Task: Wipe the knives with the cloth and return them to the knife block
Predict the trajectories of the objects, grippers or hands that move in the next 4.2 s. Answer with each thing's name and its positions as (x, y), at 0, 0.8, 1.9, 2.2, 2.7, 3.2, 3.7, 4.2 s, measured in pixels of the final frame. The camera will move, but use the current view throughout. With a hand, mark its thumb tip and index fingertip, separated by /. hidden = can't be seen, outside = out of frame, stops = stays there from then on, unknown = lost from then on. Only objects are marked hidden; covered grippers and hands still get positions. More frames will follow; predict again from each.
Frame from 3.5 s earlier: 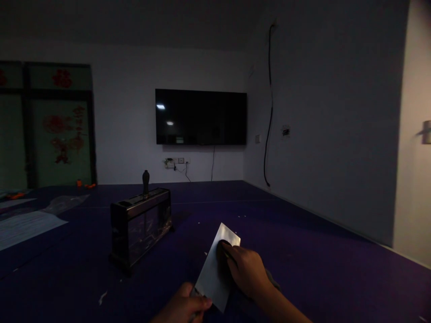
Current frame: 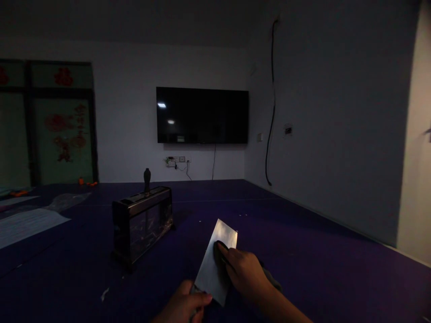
yellow and gray cloth: (236, 270) (234, 274) (236, 280) (230, 273) (245, 280) (238, 287) (235, 283) (245, 277)
left hand: (208, 293)/(206, 294) (208, 285)/(202, 293) (208, 299)/(204, 296) (212, 312)/(204, 305) (208, 317)/(205, 295) outside/(203, 304) outside/(205, 309) unknown
right hand: (230, 264)/(216, 246) (226, 270)/(213, 254) (231, 261)/(220, 243) (227, 268)/(214, 248) (213, 305)/(199, 286) (232, 261)/(218, 242) (229, 267)/(216, 247) (215, 301)/(199, 278)

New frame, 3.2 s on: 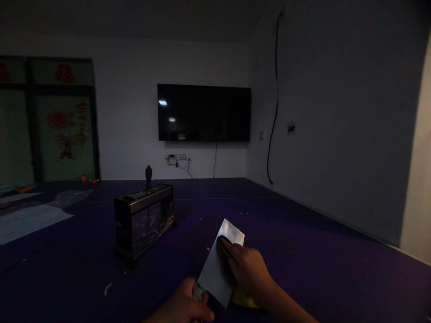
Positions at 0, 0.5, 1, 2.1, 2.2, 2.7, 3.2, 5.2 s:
steel cleaver with patterned handle: (216, 270) (217, 270) hidden (207, 259) (206, 259) (207, 259) (209, 260) (132, 168)
yellow and gray cloth: (239, 284) (236, 280) (246, 274) (237, 283) stops
right hand: (233, 258)/(219, 240) (230, 265)/(217, 244) (216, 297)/(200, 275) (232, 257)/(223, 240) (233, 252)/(226, 236) (234, 252)/(226, 234) (234, 249)/(229, 232) (231, 255)/(222, 240)

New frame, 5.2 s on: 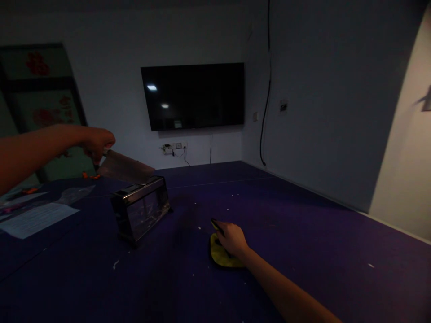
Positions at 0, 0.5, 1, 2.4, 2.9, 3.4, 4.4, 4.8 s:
steel cleaver with patterned handle: (120, 166) (125, 164) (135, 161) hidden (155, 175) stops
honing steel with black handle: (138, 173) (138, 173) (138, 173) (138, 173) (138, 172) (138, 170) (198, 239) (209, 241)
yellow and gray cloth: (223, 251) (223, 250) (223, 251) (223, 252) (223, 251) (223, 252) (219, 245) (209, 246)
left hand: (106, 156)/(105, 147) (105, 152)/(113, 150) (132, 144)/(134, 152) unknown
right hand: (219, 232)/(212, 220) (219, 232)/(212, 220) (219, 232)/(212, 221) (219, 234)/(212, 222) (219, 233)/(212, 221) (219, 233)/(212, 221) (218, 224)/(204, 236) (213, 237)/(199, 233)

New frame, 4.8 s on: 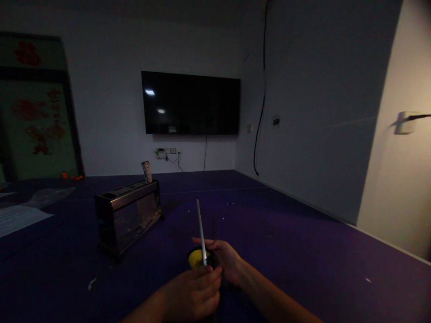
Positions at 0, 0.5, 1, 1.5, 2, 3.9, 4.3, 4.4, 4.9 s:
honing steel with black handle: (204, 253) (209, 243) (204, 243) (203, 243) (205, 241) (214, 247) (213, 246) (212, 247) (204, 245)
yellow and gray cloth: (203, 259) (214, 262) (210, 261) (210, 260) (209, 262) (220, 260) (220, 261) (219, 261) (212, 268)
left hand: (216, 301)/(218, 297) (196, 262)/(199, 251) (207, 267)/(209, 282) (208, 273)/(209, 285) (211, 274)/(210, 285) (215, 279)/(215, 292) (217, 273)/(214, 291) (214, 274)/(213, 292) (208, 272)/(211, 286)
right hand: (209, 249)/(193, 244) (207, 239)/(202, 231) (213, 243)/(201, 230) (205, 256)/(198, 238) (202, 252)/(200, 257) (214, 230)/(213, 235) (215, 230)/(211, 237) (214, 231)/(211, 236) (202, 242)/(201, 250)

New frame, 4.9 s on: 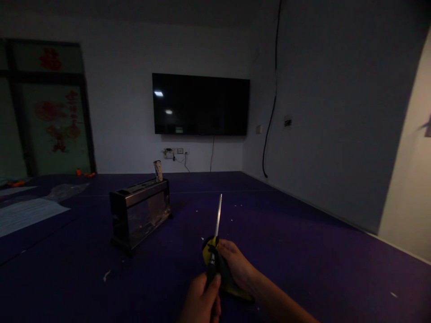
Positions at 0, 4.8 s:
right hand: (213, 242)/(211, 251) (220, 232)/(218, 243)

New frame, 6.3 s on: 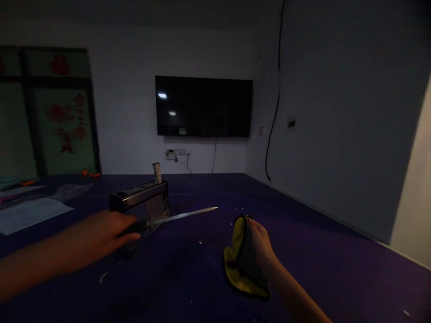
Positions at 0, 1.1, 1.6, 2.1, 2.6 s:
honing steel with black handle: hidden hidden hidden (105, 167) (142, 162)
yellow and gray cloth: (244, 259) (231, 273) stops
right hand: (245, 220)/(241, 226) (219, 248)/(219, 256) stops

